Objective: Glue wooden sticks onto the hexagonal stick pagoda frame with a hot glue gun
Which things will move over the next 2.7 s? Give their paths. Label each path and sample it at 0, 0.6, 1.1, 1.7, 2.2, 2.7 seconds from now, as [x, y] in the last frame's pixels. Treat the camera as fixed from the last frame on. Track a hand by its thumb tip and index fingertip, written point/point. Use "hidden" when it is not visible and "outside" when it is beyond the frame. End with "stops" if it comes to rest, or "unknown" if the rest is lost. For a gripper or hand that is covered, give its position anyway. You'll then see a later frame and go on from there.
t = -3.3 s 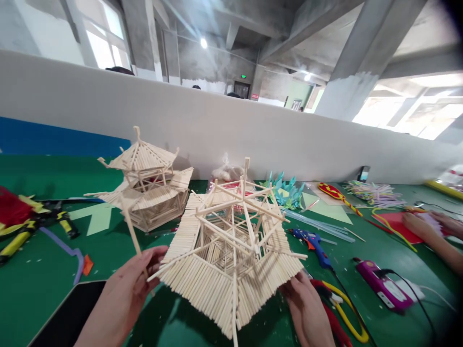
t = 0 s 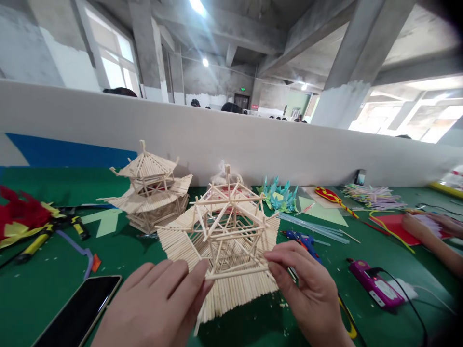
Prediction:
thin wooden stick: [237, 272] [233, 230] stops
left hand: [208, 286]/[212, 264] [194, 244]/[201, 234] [191, 242]/[195, 233] [186, 255]/[195, 232] unknown
right hand: [270, 266]/[262, 261] [269, 226]/[264, 221] [268, 229]/[265, 226] [269, 223]/[262, 212] [266, 222]/[260, 213] [265, 223]/[259, 214]

